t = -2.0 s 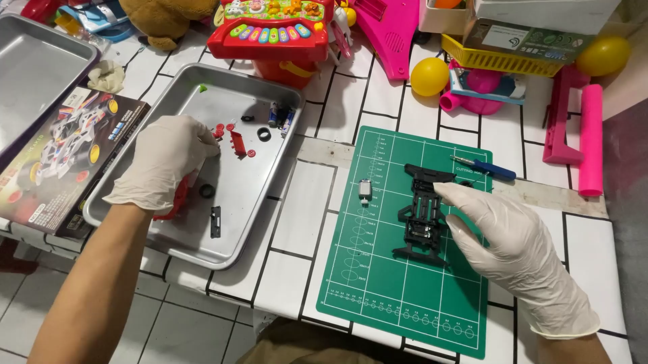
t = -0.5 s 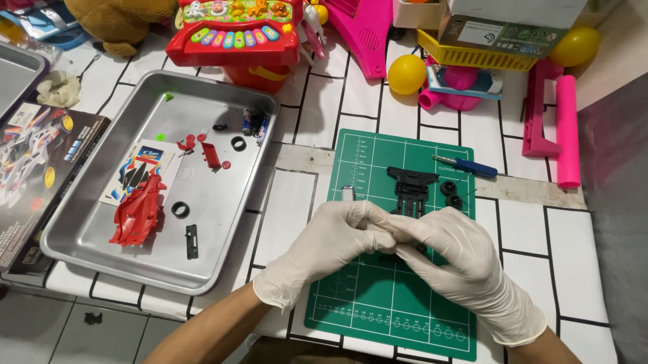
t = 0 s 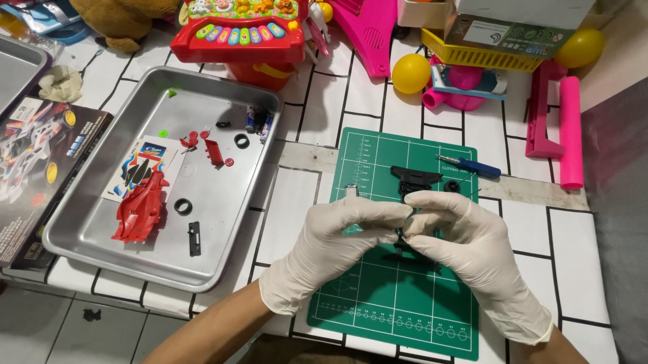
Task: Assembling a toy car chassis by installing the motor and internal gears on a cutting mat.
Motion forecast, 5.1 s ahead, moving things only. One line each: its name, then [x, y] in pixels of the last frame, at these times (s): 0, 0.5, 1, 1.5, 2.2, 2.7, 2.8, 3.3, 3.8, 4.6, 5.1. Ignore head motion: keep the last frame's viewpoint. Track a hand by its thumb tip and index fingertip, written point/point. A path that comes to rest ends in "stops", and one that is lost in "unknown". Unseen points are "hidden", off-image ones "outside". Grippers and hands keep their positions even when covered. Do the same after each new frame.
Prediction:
black toy car chassis: [414, 197] [414, 197] [414, 197] [411, 217] stops
left hand: [399, 239]/[403, 211] [404, 236]/[419, 224] [405, 242]/[407, 213] [399, 271]/[403, 190] [400, 266]/[398, 189] stops
right hand: [410, 241]/[409, 200] [408, 244]/[401, 208] [410, 227]/[408, 212] [418, 232]/[410, 199] [414, 223]/[403, 200] [414, 216]/[405, 203] [414, 223]/[403, 197] [409, 228]/[406, 195] [411, 214]/[406, 196] [410, 223]/[401, 191] [419, 221]/[403, 191]

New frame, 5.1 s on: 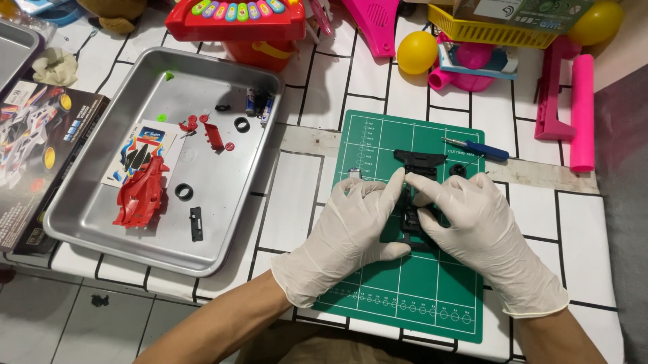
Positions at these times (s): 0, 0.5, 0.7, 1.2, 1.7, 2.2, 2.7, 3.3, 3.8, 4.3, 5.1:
left hand: [404, 251]/[400, 170] [406, 250]/[402, 170] [405, 252]/[403, 171] [405, 237]/[399, 166] [198, 134]/[191, 101] [183, 138]/[182, 123] [233, 140]/[262, 122] [431, 201]/[437, 186] [434, 202]/[435, 168] [417, 205]/[418, 179] [411, 258]/[392, 219]
right hand: [425, 205]/[409, 175] [430, 206]/[411, 176] [434, 201]/[416, 174] [452, 188]/[448, 166] [456, 189]/[451, 174] [460, 188]/[453, 174] [474, 179]/[476, 166] [442, 200]/[447, 188] [431, 191]/[441, 171] [443, 178]/[447, 164] [427, 184]/[428, 175]

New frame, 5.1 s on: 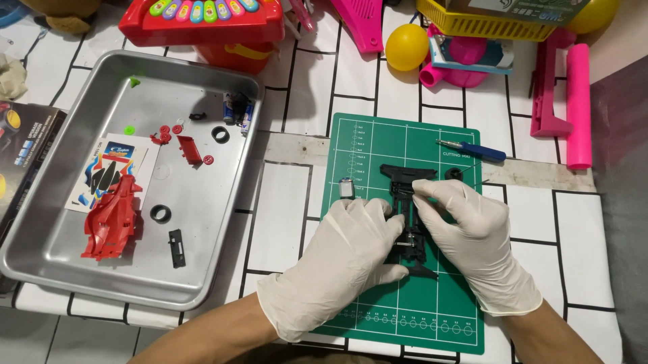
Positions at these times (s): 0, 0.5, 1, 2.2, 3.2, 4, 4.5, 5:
red plastic spoiler: [189, 150] [189, 150] [189, 150] [189, 150] [189, 150] [199, 157] [185, 163] [185, 163]
left hand: [404, 269]/[382, 231] [409, 271]/[391, 178] [409, 271]/[392, 180] [411, 273]/[392, 192] [78, 216]/[89, 169] [214, 146]/[227, 98] [140, 122]/[160, 104] [165, 148]/[169, 125]
right hand: [418, 193]/[418, 185] [415, 195]/[414, 189] [416, 196]/[413, 190] [417, 197]/[409, 182] [460, 189]/[451, 187] [472, 180]/[471, 172] stops

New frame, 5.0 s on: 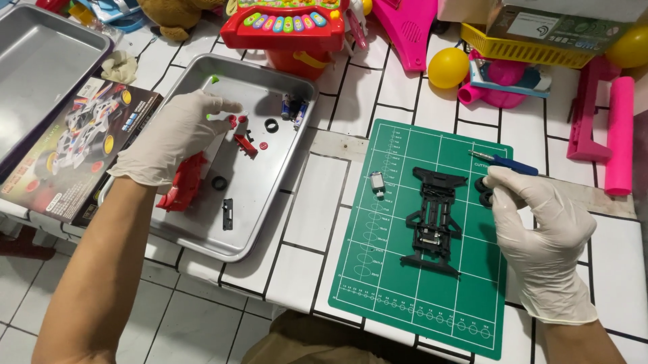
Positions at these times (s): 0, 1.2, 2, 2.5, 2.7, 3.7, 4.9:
flat black plastic cover: [228, 213] [228, 216] [327, 211] [429, 207] [453, 195] [446, 184] [439, 181]
left hand: [236, 128]/[242, 111] [233, 224]/[238, 211] [231, 199]/[232, 189] [420, 199]/[423, 174] [440, 186]/[444, 164] [439, 190]/[445, 170] [410, 215]/[428, 171]
right hand: [498, 177]/[495, 170] [501, 177]/[493, 175] [502, 181]/[498, 175] [472, 203]/[473, 193] [465, 210]/[469, 192] [464, 189]/[459, 183] [451, 196]/[444, 186]

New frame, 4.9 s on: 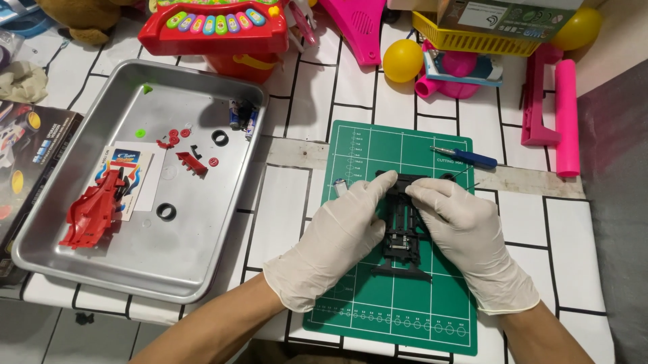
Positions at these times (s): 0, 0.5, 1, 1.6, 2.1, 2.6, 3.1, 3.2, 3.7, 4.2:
left hand: [377, 222]/[391, 174] [373, 225]/[390, 177] [373, 226]/[388, 178] [372, 224]/[392, 178] [370, 226]/[390, 182] [373, 226]/[388, 189] [371, 223]/[383, 176] [371, 222]/[384, 175] [376, 224]/[386, 173] [376, 223]/[390, 174]

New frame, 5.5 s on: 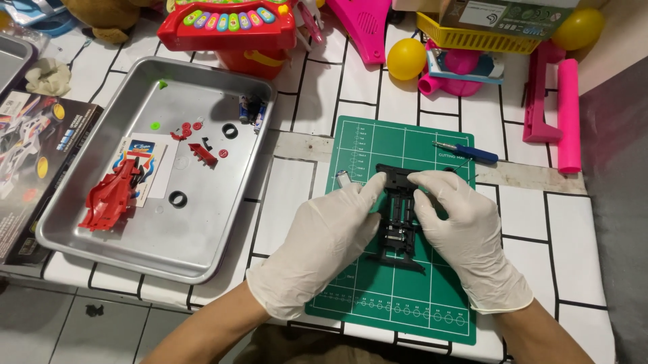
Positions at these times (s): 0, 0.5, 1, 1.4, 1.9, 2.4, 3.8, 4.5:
small silver motor: [343, 180] [343, 180] [343, 180] [343, 180] [346, 182] [403, 212] [394, 233] [396, 235]
left hand: [367, 215]/[383, 169] [203, 193]/[203, 155] [138, 192]/[127, 158] [262, 187]/[283, 162] [337, 188]/[355, 182] [387, 210]/[394, 207] [389, 245]/[401, 225] [395, 239]/[398, 229]
right hand: [422, 188]/[410, 174] [426, 191]/[419, 179] [431, 191]/[423, 182] [425, 193]/[417, 183] [428, 192]/[415, 182] [411, 210]/[402, 193] [403, 246]/[397, 236] [403, 243]/[394, 236]

